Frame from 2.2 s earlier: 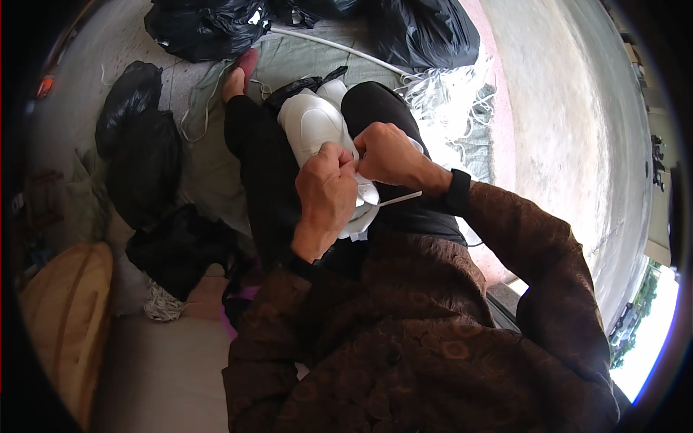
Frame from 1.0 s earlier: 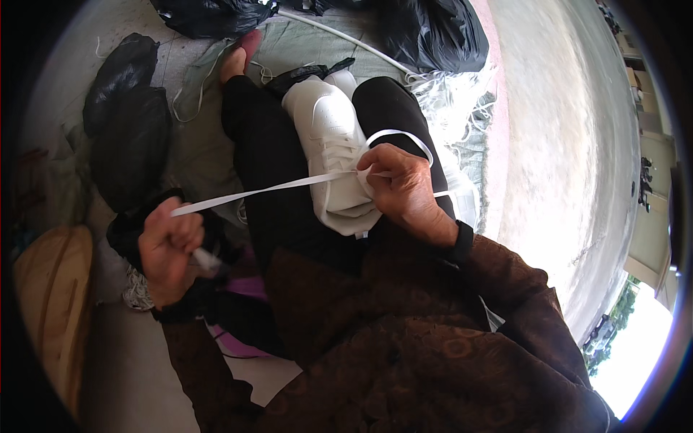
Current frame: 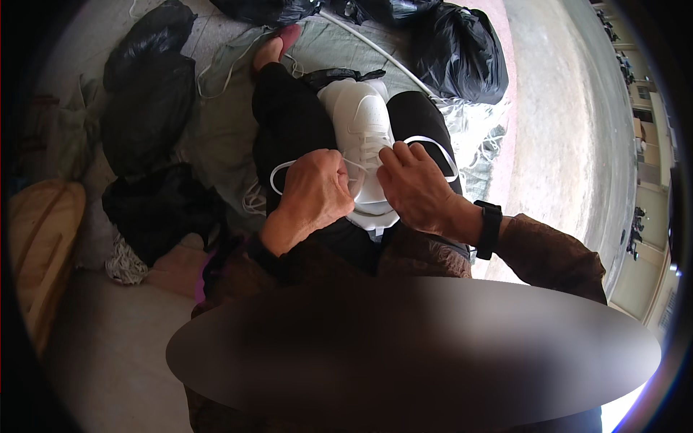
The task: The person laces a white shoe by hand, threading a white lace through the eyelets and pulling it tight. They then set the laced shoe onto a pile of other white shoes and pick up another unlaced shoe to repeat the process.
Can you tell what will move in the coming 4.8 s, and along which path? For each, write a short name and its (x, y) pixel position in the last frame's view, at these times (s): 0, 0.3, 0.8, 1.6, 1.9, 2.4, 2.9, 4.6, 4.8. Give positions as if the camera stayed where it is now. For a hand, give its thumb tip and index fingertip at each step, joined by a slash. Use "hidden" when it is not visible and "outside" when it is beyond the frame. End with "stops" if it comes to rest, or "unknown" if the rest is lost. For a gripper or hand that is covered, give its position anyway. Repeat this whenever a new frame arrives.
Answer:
white shoelace: (366, 162) (372, 168) (373, 167) (362, 159) (379, 179) (395, 176) (377, 166) (377, 179) (372, 177)
left hand: (340, 177)/(337, 174) (349, 180)/(347, 180) (348, 177)/(346, 178) (340, 184)/(329, 169) (380, 260)/(382, 247) (360, 223)/(361, 210) (360, 224)/(363, 214) (262, 189)/(256, 207) (160, 161)/(164, 183)
right hand: (392, 190)/(393, 178) (375, 254)/(379, 241) (373, 235)/(382, 225) (355, 197)/(360, 189) (371, 300)/(377, 293) (538, 171)/(542, 184) (392, 170)/(398, 163) (472, 125)/(472, 128) (421, 178)/(422, 175)

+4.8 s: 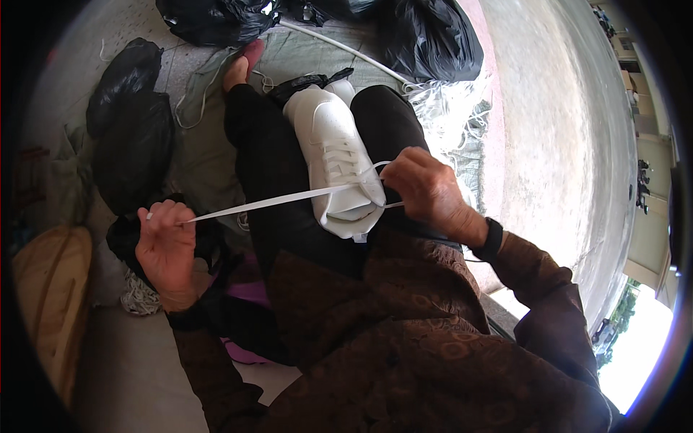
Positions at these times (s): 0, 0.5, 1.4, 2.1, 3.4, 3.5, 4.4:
white shoelace: (336, 186) (339, 185) (346, 180) (332, 154) (344, 184) (368, 206) (342, 182)
left hand: (143, 205)/(149, 224) (284, 199)/(289, 198) (316, 191)/(302, 183) (313, 194)/(318, 177) (317, 211)/(328, 176) (322, 205)/(322, 175) (330, 232)/(346, 217)
right hand: (393, 175)/(392, 173) (373, 196)/(366, 190) (381, 192)/(383, 185) (372, 180)/(369, 174) (369, 261)/(369, 265) (403, 379)/(415, 384) (376, 244)/(365, 242)

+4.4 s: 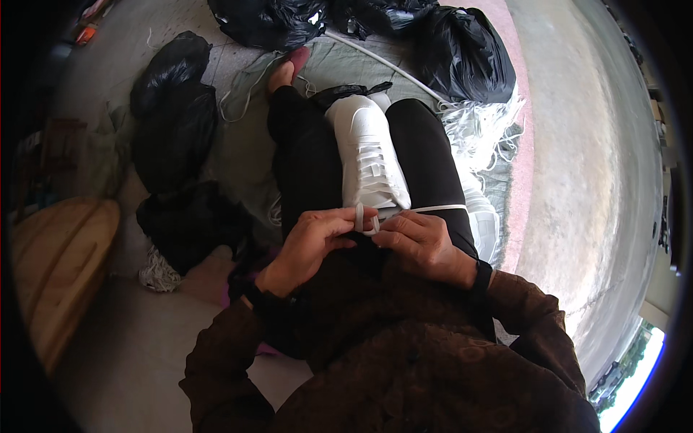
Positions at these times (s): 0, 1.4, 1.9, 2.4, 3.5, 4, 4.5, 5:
white shoe upper: (370, 165) (362, 164) (370, 162) (398, 146) (391, 159) (391, 159) hidden hidden
white shoe upper: hidden (458, 236) (499, 206) (505, 166) (474, 156) (387, 165) (365, 193) (374, 203)
stack of white shoe uppers: (482, 222) (445, 172) (475, 164) (458, 148) (478, 194) stops
left hand: (352, 224)/(368, 214) (370, 209)/(386, 164) (380, 212)/(391, 166) (420, 209)/(428, 180) (472, 167)/(470, 144) (353, 212)/(333, 170) (311, 219)/(332, 209) (334, 223)/(330, 219)
right hand: (394, 242)/(384, 237) (463, 257)/(456, 258) (512, 238)/(503, 225) (514, 179)/(520, 180) (489, 163)/(488, 139) (423, 235)/(427, 224) (510, 239)/(504, 240) (419, 260)/(415, 252)

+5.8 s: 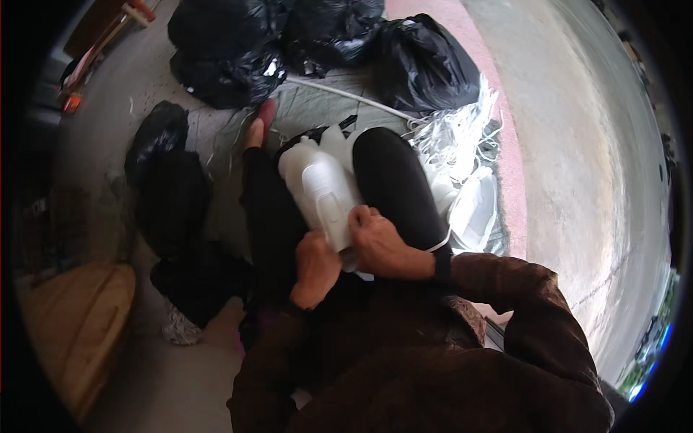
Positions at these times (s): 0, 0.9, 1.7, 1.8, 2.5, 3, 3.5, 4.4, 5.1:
white shoe upper: (327, 204) (335, 219) stops
white shoelace: hidden (435, 153) (375, 230) (347, 224) (309, 198) (312, 194) (311, 195) (314, 196) (238, 237)
left hand: (331, 249)/(327, 236) (293, 234)/(294, 238) (307, 320)/(316, 322) (205, 299)/(217, 316) (183, 269)/(189, 265) (308, 216)/(306, 211) (311, 212)/(304, 214) (308, 205)/(297, 198) (184, 259)/(194, 276)
right hand: (353, 248)/(352, 215) (435, 156)/(436, 146) (378, 268)/(366, 262) (458, 159)/(449, 149) (471, 134)/(478, 152) (344, 200)/(349, 208) (348, 201)/(346, 200) (340, 218)/(332, 189) (333, 307)/(324, 292)

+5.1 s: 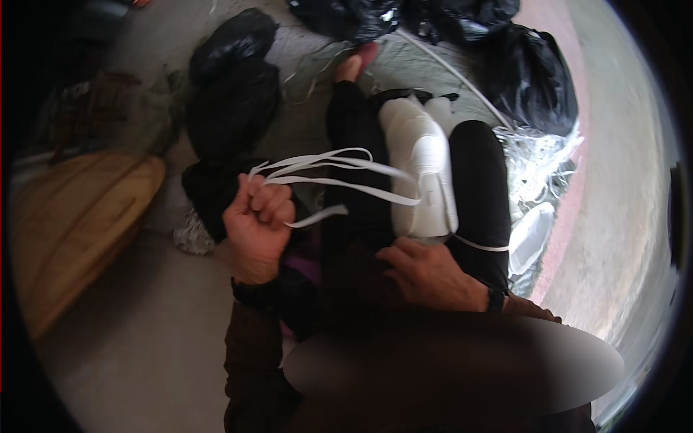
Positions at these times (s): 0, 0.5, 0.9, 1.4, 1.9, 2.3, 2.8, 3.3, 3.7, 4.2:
white shoelace: (314, 168) (200, 239) hidden hidden hidden hidden hidden hidden hidden hidden
white shoelace: hidden hidden hidden hidden (502, 139) (447, 188) (407, 183) (419, 172) stops
left hand: (239, 173)/(246, 195) (213, 248)/(206, 243) (384, 214)/(387, 186) (378, 205)/(379, 194) (414, 201)/(410, 184) (315, 211)/(315, 233) (186, 215)/(182, 214) (206, 184)/(208, 174) (395, 177)/(393, 174) (404, 174)/(395, 167)
right hand: (389, 276)/(386, 257) (419, 251)/(415, 240) (524, 185)/(524, 183) (503, 166)/(504, 155) (496, 161)/(498, 158) (516, 177)/(517, 173) (525, 184)/(527, 181) (565, 185)/(564, 188) (439, 196)/(437, 192) (446, 181)/(450, 177)

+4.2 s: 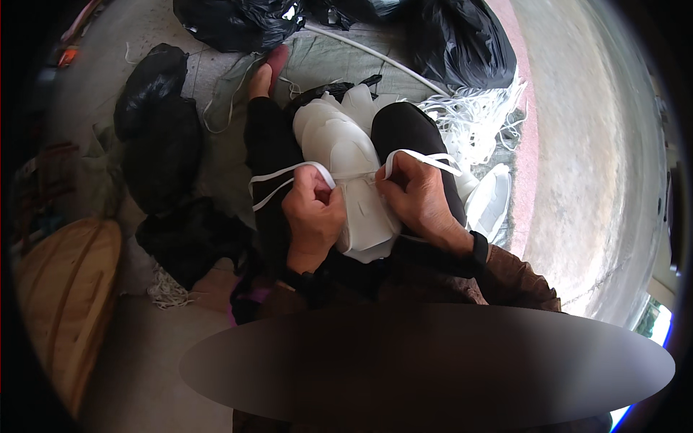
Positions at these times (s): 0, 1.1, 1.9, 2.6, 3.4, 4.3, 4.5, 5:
white shoe upper: (360, 195) (356, 201) (342, 193) (340, 192) (349, 211) (359, 196) (354, 208) (358, 200)
white shoelace: (352, 175) (311, 164) (322, 149) (327, 151) (299, 153) (324, 169) (347, 172) (355, 178)
left hand: (335, 185)/(323, 182) (337, 186)/(318, 166) (319, 201)/(317, 157) (320, 195)/(324, 163) (322, 177)/(305, 161) (363, 197)/(350, 201) (358, 179)/(343, 169) (362, 185)/(353, 174)
right hand: (382, 181)/(385, 176) (354, 173)/(340, 153) (344, 195)/(354, 129) (337, 196)/(352, 130) (319, 185)/(318, 165) (372, 187)/(376, 158) (370, 189)/(368, 168) (377, 187)/(375, 183)

